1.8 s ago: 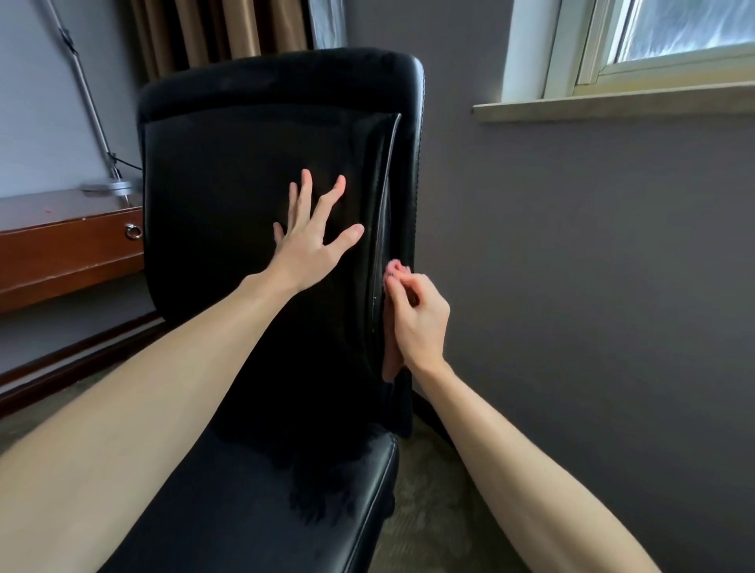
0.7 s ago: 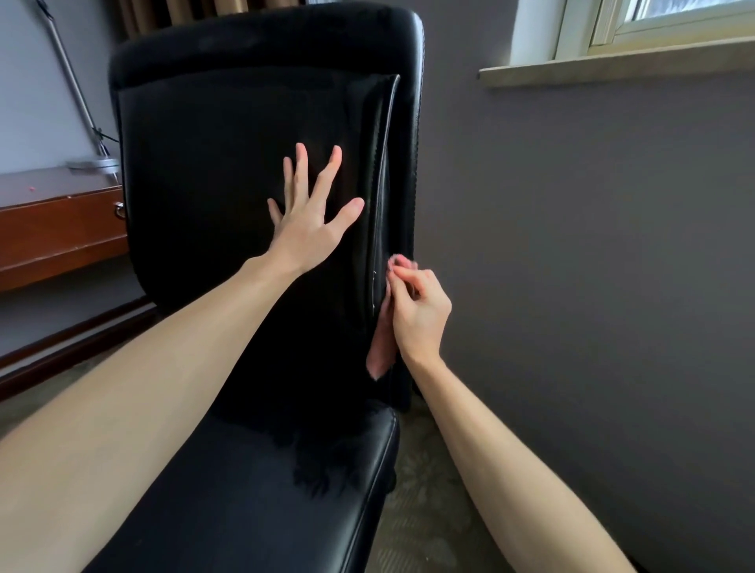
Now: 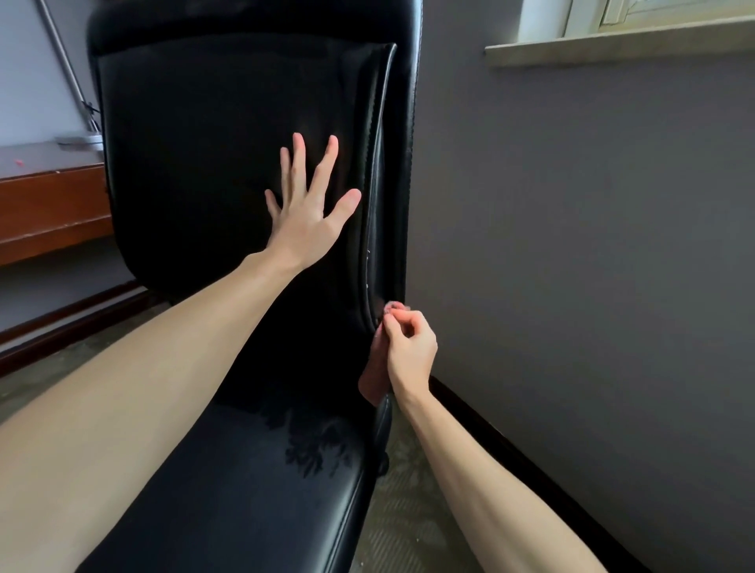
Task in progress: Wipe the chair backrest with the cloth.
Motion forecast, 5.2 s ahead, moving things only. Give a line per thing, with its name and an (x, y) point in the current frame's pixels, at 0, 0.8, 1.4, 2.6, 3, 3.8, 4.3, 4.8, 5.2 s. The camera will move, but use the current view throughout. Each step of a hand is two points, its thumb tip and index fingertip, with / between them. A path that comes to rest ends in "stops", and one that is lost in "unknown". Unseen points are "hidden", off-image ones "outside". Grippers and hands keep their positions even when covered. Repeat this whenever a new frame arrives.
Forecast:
pink cloth: (377, 357) (371, 354) (377, 338) (376, 305) (369, 181) (372, 318) (372, 356) (372, 366) (373, 350)
left hand: (356, 190)/(331, 139) (355, 190)/(331, 138) (355, 189)/(331, 137) (353, 189)/(329, 137) (332, 191)/(315, 136) (348, 249)/(301, 181) (350, 264)/(306, 196) stops
right hand: (390, 317)/(386, 320) (386, 317)/(383, 322) (386, 295)/(383, 290) (384, 255)/(377, 255) (368, 117)/(359, 117) (376, 278)/(371, 270) (379, 323)/(372, 319) (377, 341)/(372, 336) (377, 319)/(373, 315)

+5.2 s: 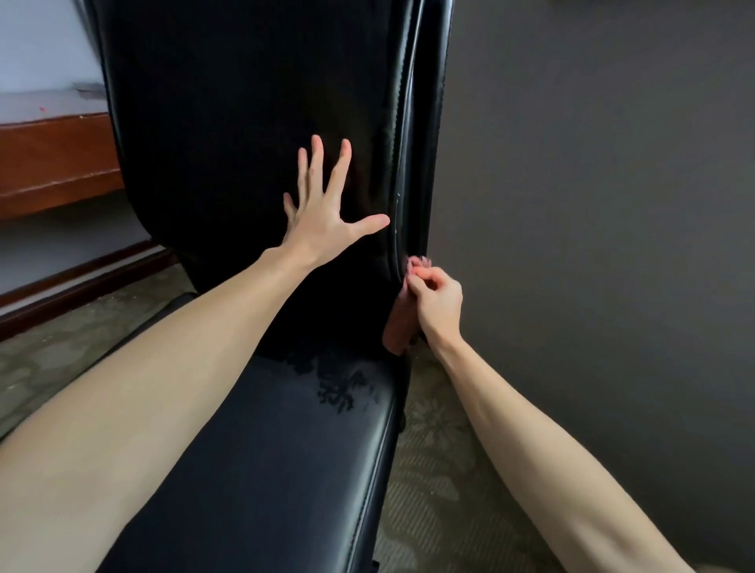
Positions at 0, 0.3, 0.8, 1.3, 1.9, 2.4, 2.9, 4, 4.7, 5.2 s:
pink cloth: (403, 310) (412, 271) (410, 229) (405, 280) (417, 281) (416, 298) (415, 267) (427, 283) (423, 347) (436, 190)
left hand: (388, 217)/(343, 141) (387, 217)/(342, 141) (387, 216)/(341, 139) (385, 214)/(339, 138) (404, 208)/(341, 141) (403, 213)/(344, 145) (402, 211)/(342, 144) (406, 219)/(350, 147) (404, 220)/(347, 148) (403, 213)/(345, 145)
right hand: (408, 278)/(405, 274) (412, 227)/(406, 225) (414, 183)/(407, 178) (411, 238)/(404, 232) (428, 251)/(424, 248) (422, 267)/(417, 263) (422, 227)/(417, 219) (432, 243)/(426, 240) (427, 314)/(425, 310) (443, 140)/(434, 143)

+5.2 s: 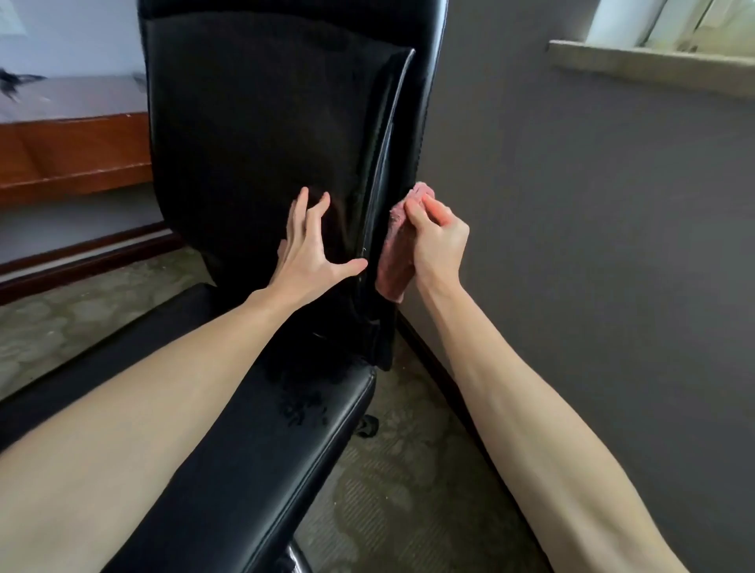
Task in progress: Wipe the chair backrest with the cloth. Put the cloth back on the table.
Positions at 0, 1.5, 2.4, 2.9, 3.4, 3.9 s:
pink cloth: (398, 246) outside outside outside outside outside
left hand: (365, 262)/(324, 195) outside outside outside outside outside
right hand: (409, 204)/(402, 204) outside outside outside outside outside

